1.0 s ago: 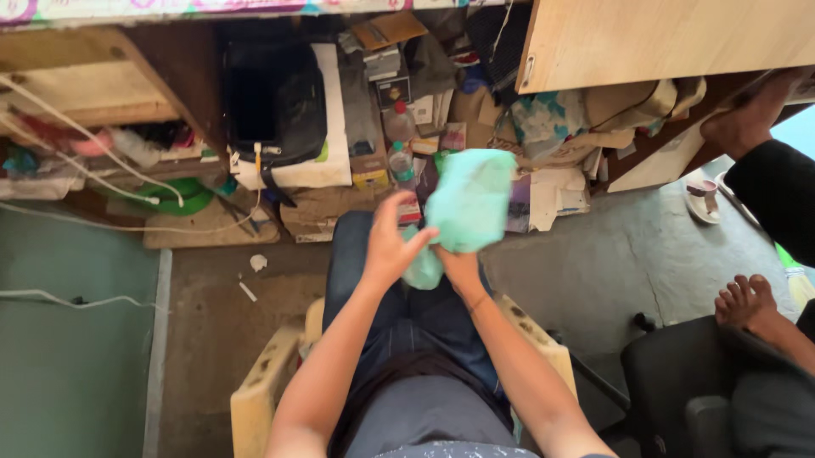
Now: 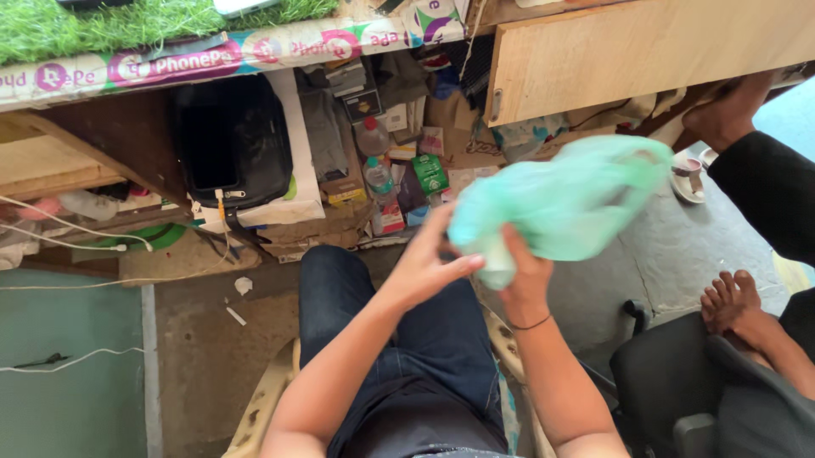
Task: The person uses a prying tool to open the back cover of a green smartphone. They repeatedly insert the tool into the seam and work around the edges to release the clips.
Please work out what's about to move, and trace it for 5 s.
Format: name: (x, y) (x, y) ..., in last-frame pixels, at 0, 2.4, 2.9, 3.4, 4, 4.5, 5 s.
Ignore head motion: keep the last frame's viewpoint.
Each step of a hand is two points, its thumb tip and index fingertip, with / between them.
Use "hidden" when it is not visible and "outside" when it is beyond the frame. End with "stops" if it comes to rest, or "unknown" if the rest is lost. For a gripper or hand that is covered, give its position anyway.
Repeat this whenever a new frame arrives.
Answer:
green smartphone: hidden hidden (65, 250) (43, 210) (97, 273) (203, 354) (210, 338)
clear plastic tool box: hidden hidden hidden hidden (259, 102) (354, 325) (333, 347)
right hand: (501, 230)/(518, 205) (189, 116)/(171, 116) (215, 194)/(207, 179) (218, 29)/(237, 25) (314, 67)/(304, 62) (419, 315)/(412, 300) (407, 336)/(420, 332)

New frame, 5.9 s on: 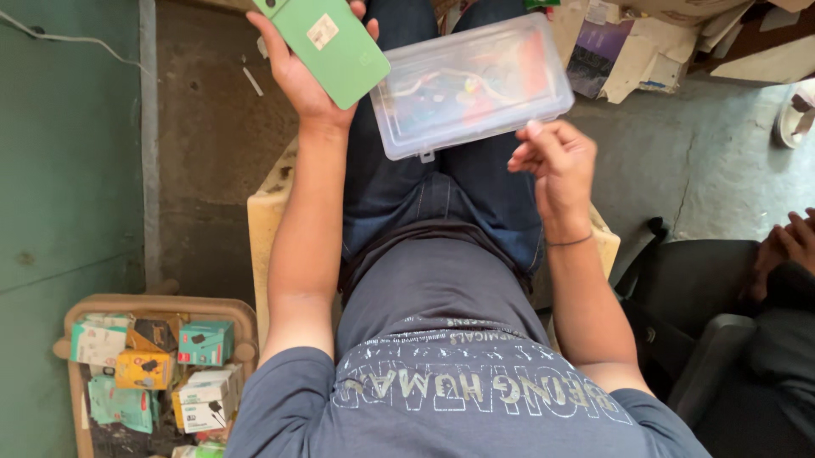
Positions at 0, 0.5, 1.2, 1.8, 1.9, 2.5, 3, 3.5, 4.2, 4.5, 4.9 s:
green smartphone: (318, 31) (284, 59) (327, 71) (383, 122) (400, 142) (451, 192) (454, 198) stops
clear plastic tool box: (471, 87) (456, 103) (464, 81) stops
thin black prying card: hidden (453, 116) (452, 113) (535, 38) (533, 56) (604, 125) (596, 126) (591, 129) (585, 122) (596, 113) (569, 103)
left hand: (246, 16)/outside (204, 48)/(277, 22) (255, 61)/(338, 8) (308, 100)/(418, 65) (322, 120)/(436, 90) (375, 171)/(494, 154) (379, 175)/(500, 159) (377, 176)/(497, 156) (386, 173)/(471, 112) (388, 176)/(487, 144) (386, 176)/(478, 132)
right hand: (535, 122)/(525, 132) (517, 64)/(521, 37) (462, 126)/(435, 101) (528, 48)/(534, 20) (520, 67)/(520, 46) (546, 125)/(574, 106) (531, 102)/(564, 90) (526, 111)/(559, 94) (524, 108)/(554, 92) (540, 108)/(562, 85) (524, 102)/(544, 85)

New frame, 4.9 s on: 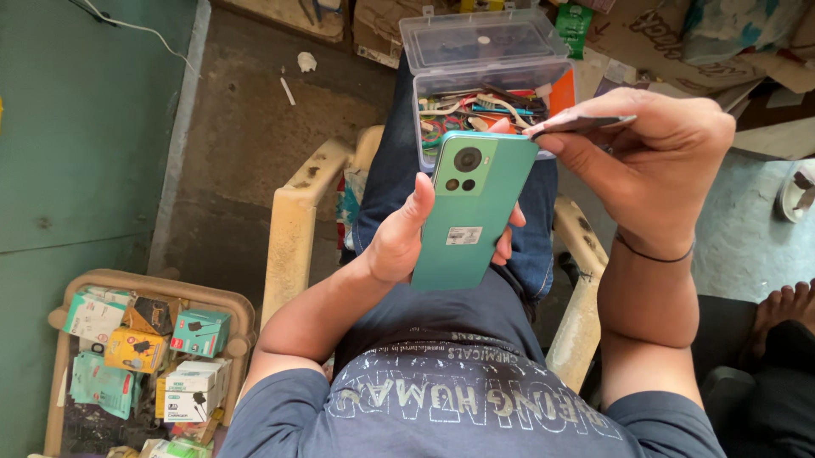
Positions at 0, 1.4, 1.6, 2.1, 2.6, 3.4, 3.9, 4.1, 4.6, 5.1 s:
green smartphone: (470, 209) (471, 215) (471, 218) (464, 177) (419, 107) (434, 116) (427, 114) (438, 114) (422, 119) (421, 127)
thin black prying card: (583, 126) (579, 182) (581, 186) (611, 162) (500, 266) (490, 265) (468, 268) (457, 283) (577, 195) (554, 209)
left hand: (414, 177)/(499, 153) (425, 193)/(498, 144) (433, 196)/(505, 146) (396, 133)/(498, 124) (334, 65)/(469, 95) (340, 86)/(468, 107) (342, 89)/(469, 103) (348, 87)/(478, 102) (325, 105)/(462, 102) (333, 125)/(462, 110)
right hand: (544, 128)/(563, 115) (529, 151)/(552, 135) (528, 159)/(550, 142) (543, 133)/(573, 125) (484, 243)/(472, 214) (467, 242)/(458, 213) (442, 246)/(436, 218) (445, 262)/(434, 234) (519, 185)/(536, 178) (504, 183)/(527, 180)

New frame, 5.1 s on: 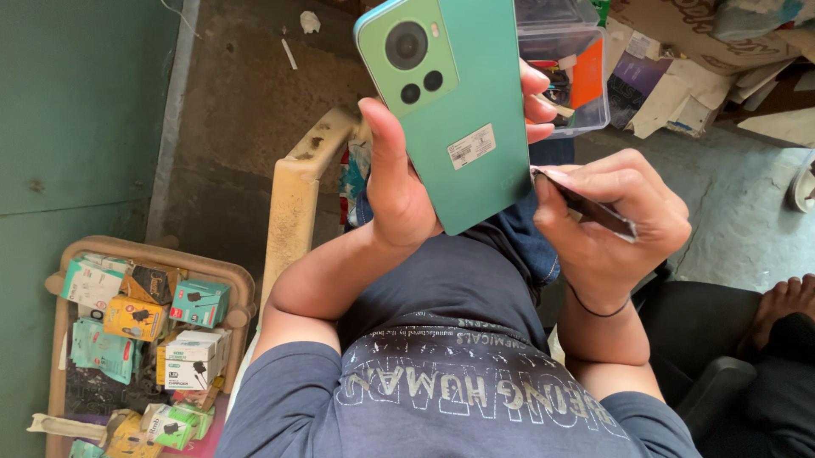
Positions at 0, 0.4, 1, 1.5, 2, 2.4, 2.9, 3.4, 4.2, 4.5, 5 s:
green smartphone: (452, 112) (458, 116) (462, 133) (488, 144) (518, 192) stops
thin black prying card: (588, 207) (573, 211) (569, 208) (676, 192) (729, 127) (708, 143) (684, 137) (683, 125) (657, 179) (634, 191) (640, 198)
left hand: (355, 107)/(498, 94) (373, 144)/(506, 86) (390, 196)/(445, 46) (406, 149)/(485, 51) (442, 180)/(538, 111) (442, 178)/(539, 114) (452, 164)/(538, 109) (454, 167)/(540, 115) (465, 169)/(551, 122) (462, 176)/(545, 124) (476, 188)/(553, 129)
right hand: (535, 176)/(561, 174) (530, 174)/(550, 171) (525, 170)/(546, 168) (606, 158)/(643, 153) (626, 108)/(680, 95) (622, 118)/(668, 106) (606, 111)/(641, 96) (619, 120)/(634, 104) (605, 129)/(630, 117) (595, 133)/(614, 118) (579, 143)/(613, 127)

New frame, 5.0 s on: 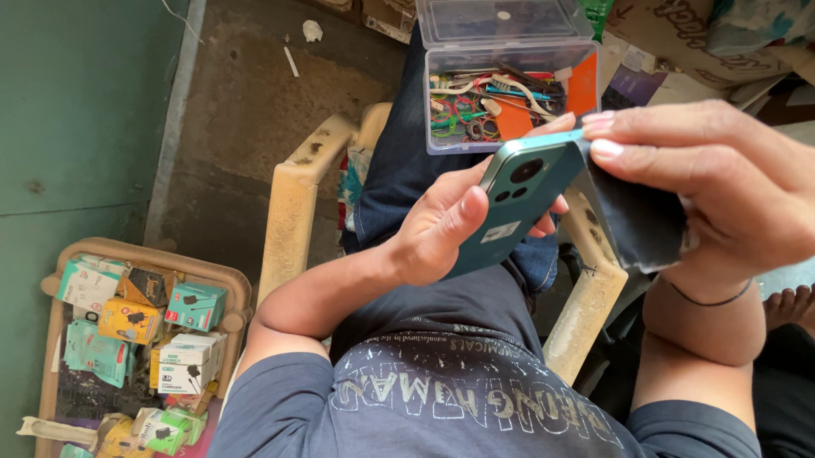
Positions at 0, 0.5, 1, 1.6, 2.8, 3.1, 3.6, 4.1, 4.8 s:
green smartphone: (513, 204) (511, 207) (509, 214) (505, 213) (511, 213) (518, 216) (521, 221) stops
thin black prying card: (634, 211) (632, 211) (632, 216) (623, 223) (654, 155) (675, 155) (761, 172) (685, 253) (628, 259)
left hand: (470, 197)/(549, 140) (472, 198)/(547, 142) (481, 205)/(543, 166) (473, 201)/(541, 161) (471, 183)/(544, 187) (479, 189)/(549, 177) (468, 206)/(554, 176) (471, 212)/(557, 178) (473, 225)/(556, 193)
right hand: (574, 154)/(608, 139) (582, 163)/(595, 144) (590, 169)/(592, 150) (568, 177)/(582, 156) (584, 137)/(595, 132) (597, 137)/(613, 133) (669, 141)/(711, 137) (614, 191)/(649, 176) (622, 201)/(634, 193)

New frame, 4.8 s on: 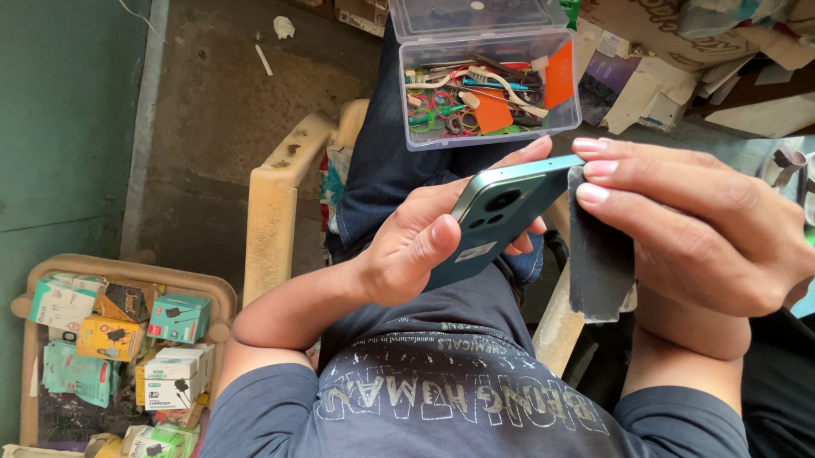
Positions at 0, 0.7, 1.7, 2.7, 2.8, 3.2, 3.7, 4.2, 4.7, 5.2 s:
green smartphone: (494, 223) (493, 220) (479, 202) (443, 184) (430, 186) (409, 190) (411, 195) (367, 159) (355, 142) (358, 137)
thin black prying card: (600, 248) (615, 246) (604, 206) (553, 140) (526, 139) (486, 141) (479, 141) (540, 72) (491, 81) (490, 87)
left hand: (444, 224)/(528, 185) (450, 223)/(525, 169) (438, 201)/(505, 140) (404, 160)/(475, 154) (393, 156)/(461, 163) (373, 162)/(434, 171) (381, 167)/(437, 173) (308, 129)/(371, 82) (289, 119)/(358, 76) (295, 118)/(362, 80)
right hand: (591, 190)/(601, 183) (581, 221)/(576, 165) (542, 166)/(567, 133) (508, 120)/(512, 108) (491, 122)/(488, 108) (459, 122)/(455, 117) (450, 127)/(445, 123) (548, 91)/(550, 66) (518, 88)/(522, 65) (544, 136)/(545, 125)

